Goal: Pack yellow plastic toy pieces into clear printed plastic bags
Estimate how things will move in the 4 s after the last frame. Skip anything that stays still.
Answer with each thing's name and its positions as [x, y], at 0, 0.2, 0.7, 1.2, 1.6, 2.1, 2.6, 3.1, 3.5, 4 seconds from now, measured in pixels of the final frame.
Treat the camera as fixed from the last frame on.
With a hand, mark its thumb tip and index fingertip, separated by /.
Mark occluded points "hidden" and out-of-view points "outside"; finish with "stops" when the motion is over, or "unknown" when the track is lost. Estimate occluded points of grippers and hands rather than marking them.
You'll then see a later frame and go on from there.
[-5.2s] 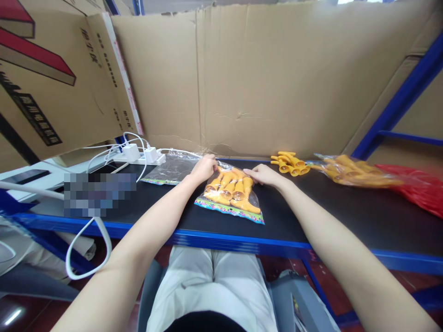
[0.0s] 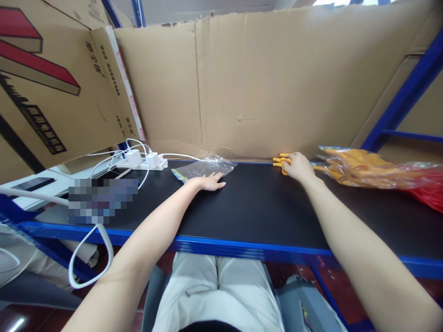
clear bag with printed header: [202, 170] [215, 171] [220, 171] [220, 170] [220, 171] [217, 171] [217, 171] [217, 172] [210, 172] [210, 171]
yellow plastic toy horn: hidden hidden hidden [279, 167] [266, 172] [264, 175] [255, 168] [256, 177] [247, 179] [247, 176]
left hand: [225, 185]/[225, 176] [226, 184]/[232, 179] [213, 175]/[220, 175] [216, 178]/[210, 171] [216, 178]/[210, 173] [214, 176]/[208, 169] unknown

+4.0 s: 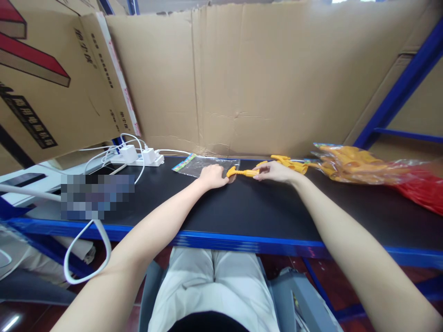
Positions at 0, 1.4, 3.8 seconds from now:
clear bag with printed header: [206, 167] [218, 171] [216, 170]
yellow plastic toy horn: [243, 172] [222, 173] [206, 173]
left hand: [231, 178]/[221, 177] [195, 164]/[194, 164] [203, 167]/[205, 166]
right hand: [255, 178]/[251, 174] [232, 179]/[229, 174] unknown

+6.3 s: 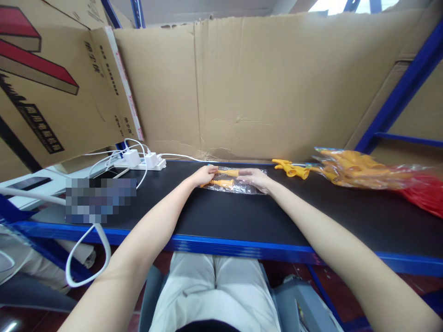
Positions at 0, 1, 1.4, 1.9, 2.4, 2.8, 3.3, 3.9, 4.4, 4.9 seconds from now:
clear bag with printed header: [232, 180] [230, 179] [228, 179] [214, 174] [214, 173] [214, 174] [214, 174] [214, 173] [215, 175] [220, 180]
yellow plastic toy horn: [219, 183] [216, 182] [218, 183] [206, 178] [207, 178] [207, 178] [208, 178] [207, 178] [208, 180] [210, 184]
yellow plastic toy horn: [228, 172] [224, 172] [225, 172] [212, 168] [212, 168] [212, 168] [212, 168] [212, 168] [213, 170] [219, 174]
yellow plastic toy horn: [286, 168] [286, 168] [286, 168] [283, 166] [275, 173] [265, 174] [256, 178] [263, 175] [246, 178] [242, 175]
left hand: [213, 177]/[220, 169] [212, 168]/[215, 163] [220, 173]/[222, 169] [207, 170]/[210, 168] [207, 170]/[211, 169] [207, 170]/[210, 168] [207, 169]/[210, 169] [207, 169]/[210, 168] [209, 169]/[212, 169] [215, 169]/[216, 173]
right hand: [236, 179]/[234, 173] [232, 185]/[229, 183] [231, 185]/[227, 183] [276, 167]/[278, 164] [272, 166]/[270, 166] [272, 174]/[267, 172] [262, 178]/[254, 176] [272, 180]/[273, 179] [254, 181]/[255, 181] [251, 179]/[252, 179]

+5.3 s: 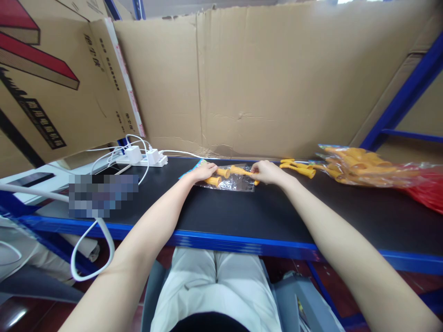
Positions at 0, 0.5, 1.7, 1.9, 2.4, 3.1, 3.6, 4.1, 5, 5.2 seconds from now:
clear bag with printed header: [221, 177] [226, 175] [232, 177] [231, 178] [231, 177] [229, 176] [229, 176] [228, 176] [217, 170] [217, 170]
yellow plastic toy horn: [212, 181] [214, 180] [221, 181] [221, 182] [220, 181] [220, 180] [220, 180] [220, 181] [210, 176] [210, 176]
yellow plastic toy horn: [244, 172] [237, 171] [233, 173] [233, 173] [232, 171] [231, 170] [232, 170] [232, 170] [220, 166] [220, 166]
left hand: [217, 166]/[218, 173] [212, 161]/[211, 163] [218, 166]/[219, 166] [220, 169]/[220, 167] [220, 171]/[217, 171] [220, 172]/[220, 173] [220, 171]/[222, 172] [220, 171]/[221, 172] [208, 168]/[207, 169] [208, 168]/[207, 169]
right hand: [252, 176]/[253, 177] [246, 174]/[245, 172] [248, 173]/[248, 171] [248, 177]/[248, 176] [244, 175]/[243, 170] [241, 178]/[238, 172] [239, 180]/[233, 177] [238, 183]/[231, 182] [286, 162]/[286, 157] [291, 169]/[296, 165]

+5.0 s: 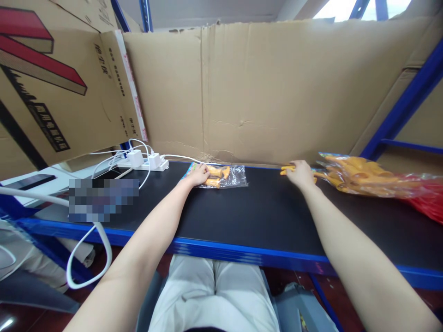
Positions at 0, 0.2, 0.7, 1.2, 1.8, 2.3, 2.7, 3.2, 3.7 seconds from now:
yellow plastic toy horn: [301, 175] [297, 174] [298, 176] [284, 180] [271, 178] [265, 178] [263, 178] [262, 180] [251, 178]
right hand: [287, 169]/[287, 164] [292, 176]/[297, 172] [300, 181]/[304, 177] [281, 173]/[287, 175] [275, 178]/[268, 174] [274, 179]/[269, 173] [275, 182]/[269, 176] [272, 184]/[271, 183] [261, 183]/[260, 180]

